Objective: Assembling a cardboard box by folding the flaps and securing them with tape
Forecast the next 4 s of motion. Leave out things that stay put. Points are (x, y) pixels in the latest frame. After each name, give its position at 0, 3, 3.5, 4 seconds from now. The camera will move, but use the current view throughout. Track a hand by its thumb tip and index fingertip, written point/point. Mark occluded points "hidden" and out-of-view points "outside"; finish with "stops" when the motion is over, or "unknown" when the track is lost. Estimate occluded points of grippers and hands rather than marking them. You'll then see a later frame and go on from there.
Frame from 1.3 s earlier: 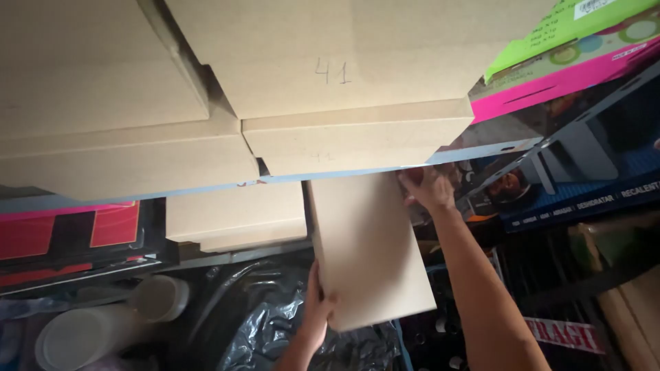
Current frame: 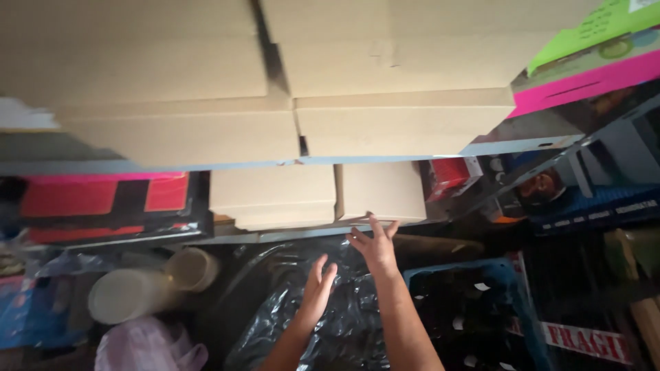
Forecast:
left hand: (333, 265)/(327, 255) outside unknown

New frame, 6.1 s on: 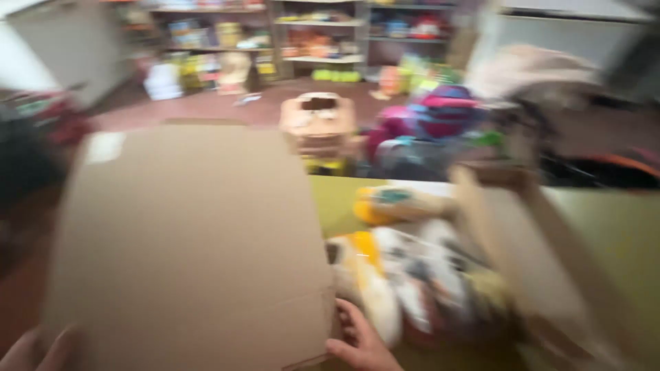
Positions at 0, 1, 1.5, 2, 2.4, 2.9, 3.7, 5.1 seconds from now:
partly folded cardboard tray: (526, 258) (526, 258) (526, 258) (576, 239) outside outside outside (647, 263)
right hand: (329, 344)/(334, 303) (258, 344)/(251, 317) (499, 304)/(538, 284) (600, 311)/(600, 312) outside outside outside outside

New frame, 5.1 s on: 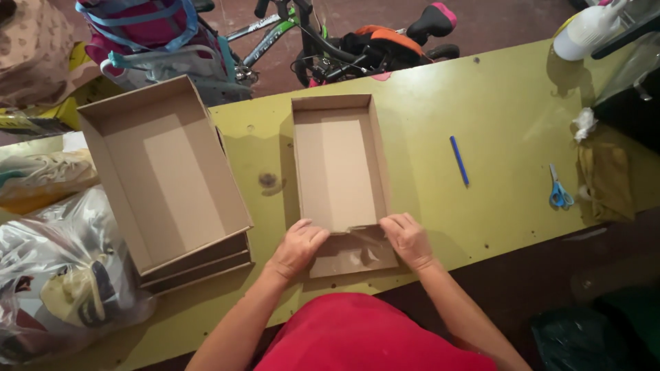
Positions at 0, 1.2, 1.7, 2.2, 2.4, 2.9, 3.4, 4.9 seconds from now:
partly folded cardboard tray: (338, 175) (334, 165) (335, 170) (330, 170) (333, 168) (343, 170) (343, 171) (153, 175)
left hand: (322, 234)/(327, 232) (319, 237)/(321, 237) (330, 220)/(326, 209) (349, 240)/(348, 228) (343, 234)/(345, 234) (333, 235)/(332, 236) (327, 236)/(328, 235) (138, 276)/(142, 261)
right hand: (383, 225)/(379, 222) (380, 229)/(384, 226) (368, 217)/(377, 211) (371, 220)/(373, 206) (376, 215)/(377, 218) (379, 228)/(375, 229) (339, 237)/(338, 234) (275, 207)/(272, 185)

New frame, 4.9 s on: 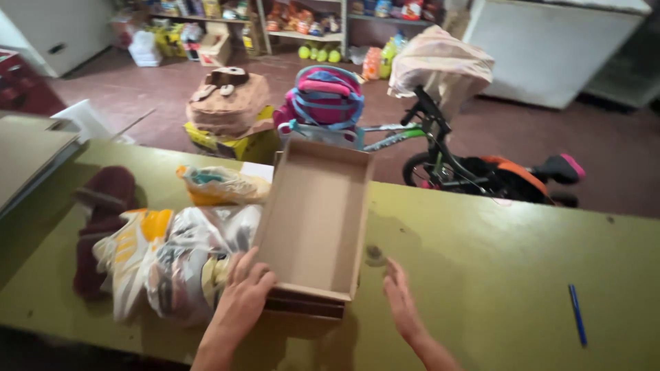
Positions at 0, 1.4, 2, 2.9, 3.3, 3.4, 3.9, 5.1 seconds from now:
partly folded cardboard tray: (315, 220) (342, 222) (476, 277) (480, 273) (482, 273) (483, 274) (486, 274) (477, 269)
left hand: (264, 292)/(273, 281) (283, 288)/(291, 282) (450, 334)/(445, 338) outside/(468, 334) outside/(467, 331) outside/(467, 331) (456, 358)/(471, 329) (452, 341)/(462, 331)
right hand: (386, 284)/(386, 263) (399, 298)/(397, 294) (522, 346)/(516, 333) (505, 340)/(504, 340) (512, 350)/(508, 342) outside/(511, 343) (515, 370)/(518, 363) (503, 335)/(504, 332)

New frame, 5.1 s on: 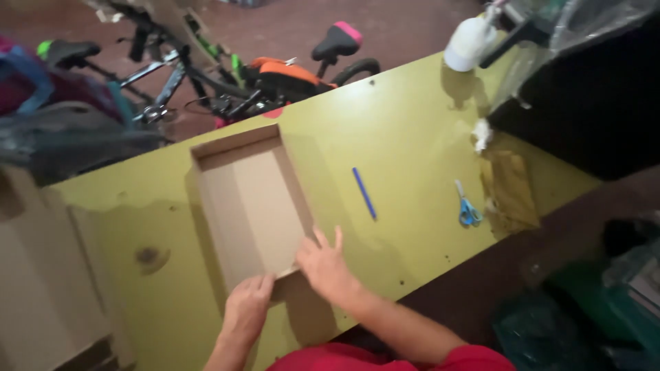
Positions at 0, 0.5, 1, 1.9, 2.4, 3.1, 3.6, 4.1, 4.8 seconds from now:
partly folded cardboard tray: (258, 211) (253, 207) (271, 205) (282, 218) (290, 212) (302, 211) (314, 199) (328, 204) (279, 200)
left hand: (266, 293)/(271, 278) (265, 287)/(267, 282) (286, 266)/(286, 255) (293, 262)/(290, 246) (293, 267)/(289, 253) (295, 273)/(294, 253) (294, 285)/(289, 279) (291, 265)/(287, 258) (282, 288)/(285, 277)
right hand: (299, 263)/(303, 257) (315, 258)/(312, 263) (318, 255)/(318, 241) (319, 249)/(315, 234) (299, 239)/(299, 239) (331, 252)/(323, 243) (331, 245)/(326, 243) (331, 240)/(327, 241) (351, 264)/(343, 250)

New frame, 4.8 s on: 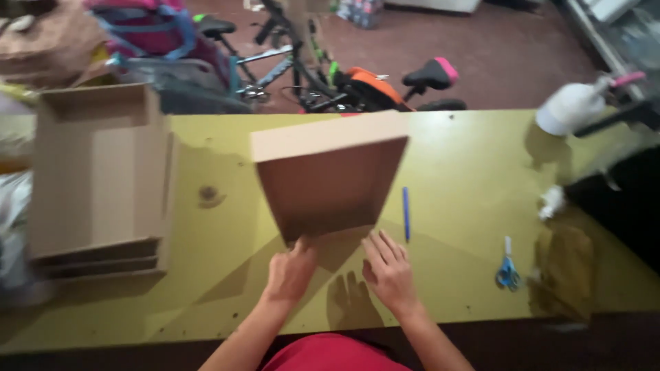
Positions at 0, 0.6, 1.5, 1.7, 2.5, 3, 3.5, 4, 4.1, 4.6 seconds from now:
partly folded cardboard tray: (328, 183) (306, 169) (316, 191) stops
small roll of clear tape: (537, 280) (537, 280) (417, 230) (363, 225) (341, 244) (343, 246) (341, 241) (335, 235) (333, 239) (341, 238)
left hand: (302, 258)/(307, 249) (294, 264)/(299, 247) (374, 272)/(363, 231) (372, 243)/(366, 218) (333, 250)/(333, 238) (339, 255)/(339, 244) (333, 248)/(330, 237) (327, 239)/(327, 232) (326, 240)/(328, 231) (326, 250)/(329, 237)
right hand: (368, 260)/(366, 244) (545, 283)/(552, 271) (435, 247)/(428, 235) (376, 247)/(369, 240) (356, 253)/(341, 255) (346, 250)/(344, 249) (352, 252)/(342, 250) (347, 259)/(337, 248) (342, 263)/(334, 255) (351, 250)/(345, 251)

